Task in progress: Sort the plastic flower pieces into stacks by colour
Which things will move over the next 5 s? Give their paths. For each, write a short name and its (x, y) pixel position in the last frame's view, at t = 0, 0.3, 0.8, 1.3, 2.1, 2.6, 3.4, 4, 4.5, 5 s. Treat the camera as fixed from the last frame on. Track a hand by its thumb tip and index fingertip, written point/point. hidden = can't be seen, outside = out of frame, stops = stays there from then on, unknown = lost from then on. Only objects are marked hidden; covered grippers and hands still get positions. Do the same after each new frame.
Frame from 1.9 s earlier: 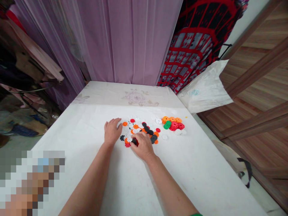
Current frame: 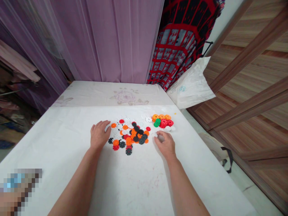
white plastic flower piece: hidden hidden hidden hidden hidden hidden (141, 131) (138, 131) (143, 127) (157, 134)
right hand: (156, 137)/(157, 133) (157, 136)/(157, 133) (135, 139)/(133, 132) (134, 142)/(132, 140) (133, 138)/(132, 136) (135, 141)/(135, 136) (135, 142)/(134, 139) (138, 131)/(139, 131) (142, 130)/(142, 126) (157, 137)/(161, 129)

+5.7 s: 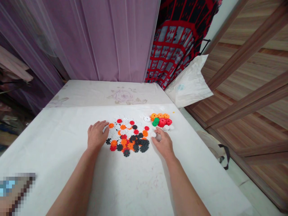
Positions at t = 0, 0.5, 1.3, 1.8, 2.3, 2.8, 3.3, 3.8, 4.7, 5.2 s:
white plastic flower piece: hidden hidden (131, 134) (131, 134) (132, 135) (131, 135) (139, 128) (156, 133) (154, 133) (153, 134)
right hand: (154, 138)/(155, 129) (153, 137)/(156, 128) (136, 137)/(134, 136) (134, 139)/(132, 140) (131, 137)/(132, 137) (131, 136)/(133, 135) (141, 128)/(140, 128) (157, 131)/(157, 132) (155, 134)/(155, 132) (157, 133)/(155, 133)

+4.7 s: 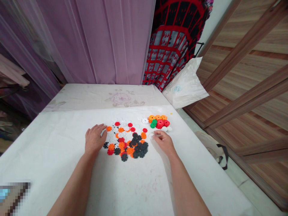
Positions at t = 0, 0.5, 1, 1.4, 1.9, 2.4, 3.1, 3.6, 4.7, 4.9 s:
white plastic flower piece: hidden hidden hidden (106, 135) (106, 135) (107, 132) (123, 132) (131, 137) (152, 136) (152, 137)
left hand: (105, 130)/(107, 127) (105, 131)/(107, 127) (107, 132)/(110, 129) (108, 134)/(109, 131) (110, 135)/(110, 131) (108, 132)/(110, 131) (122, 134)/(124, 133) (130, 135)/(129, 138) (100, 126)/(100, 126) (99, 126)/(99, 125)
right hand: (153, 136)/(153, 134) (155, 135)/(153, 135) (154, 135)/(153, 136) (154, 135)/(153, 136) (154, 135)/(153, 136) (154, 135)/(153, 136) (157, 134)/(155, 133) (135, 139)/(134, 138) (155, 136)/(155, 140) (156, 136)/(157, 141)

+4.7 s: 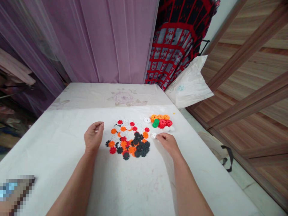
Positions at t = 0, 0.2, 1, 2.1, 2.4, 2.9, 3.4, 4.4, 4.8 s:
white plastic flower piece: hidden hidden hidden hidden hidden hidden hidden (121, 135) (136, 134)
left hand: (103, 125)/(102, 124) (102, 125)/(102, 124) (104, 125)/(103, 124) (104, 125)/(103, 125) (104, 125)/(104, 125) (105, 126)/(105, 125) (111, 132)/(109, 128) (105, 135)/(107, 132) (105, 135)/(106, 132)
right hand: (157, 136)/(157, 139) (158, 135)/(159, 140) (153, 138)/(153, 134) (153, 138)/(154, 136) (151, 135)/(152, 134) (151, 137)/(152, 132) (155, 135)/(151, 133) (122, 136)/(123, 134) (137, 135)/(137, 131)

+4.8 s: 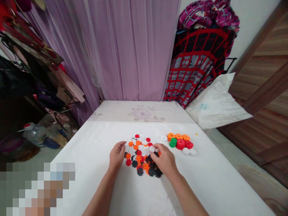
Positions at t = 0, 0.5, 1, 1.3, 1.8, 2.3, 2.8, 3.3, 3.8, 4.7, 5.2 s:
white plastic flower piece: (152, 149) (172, 150) (169, 152) (169, 151) (168, 152) (169, 153) (169, 153) (169, 153) (169, 153) hidden hidden
white plastic flower piece: hidden hidden hidden hidden hidden hidden hidden (133, 151) (133, 148) (171, 150) (169, 151)
right hand: (153, 151)/(153, 146) (172, 154)/(173, 149) (168, 153)/(169, 148) (168, 154)/(169, 150) (168, 154)/(169, 151) (172, 153)/(171, 151) (138, 152)/(133, 151) (142, 154)/(140, 156) (135, 150)/(134, 148) (170, 153)/(173, 146) (169, 154)/(171, 144)

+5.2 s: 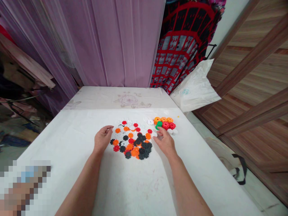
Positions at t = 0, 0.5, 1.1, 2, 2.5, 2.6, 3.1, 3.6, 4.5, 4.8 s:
white plastic flower piece: (144, 131) (144, 131) (143, 130) (155, 133) (155, 135) (155, 135) hidden hidden hidden hidden
white plastic flower piece: hidden hidden hidden (143, 126) (143, 126) (143, 126) (143, 126) (142, 127) (156, 132) (155, 133)
right hand: (154, 137)/(157, 128) (150, 133)/(149, 130) (144, 132)/(144, 130) (155, 136)/(156, 132) (154, 138)/(155, 132) (154, 137)/(156, 132) (149, 130)/(148, 128) (144, 129)/(142, 127) (157, 136)/(159, 130) (156, 136)/(157, 130)

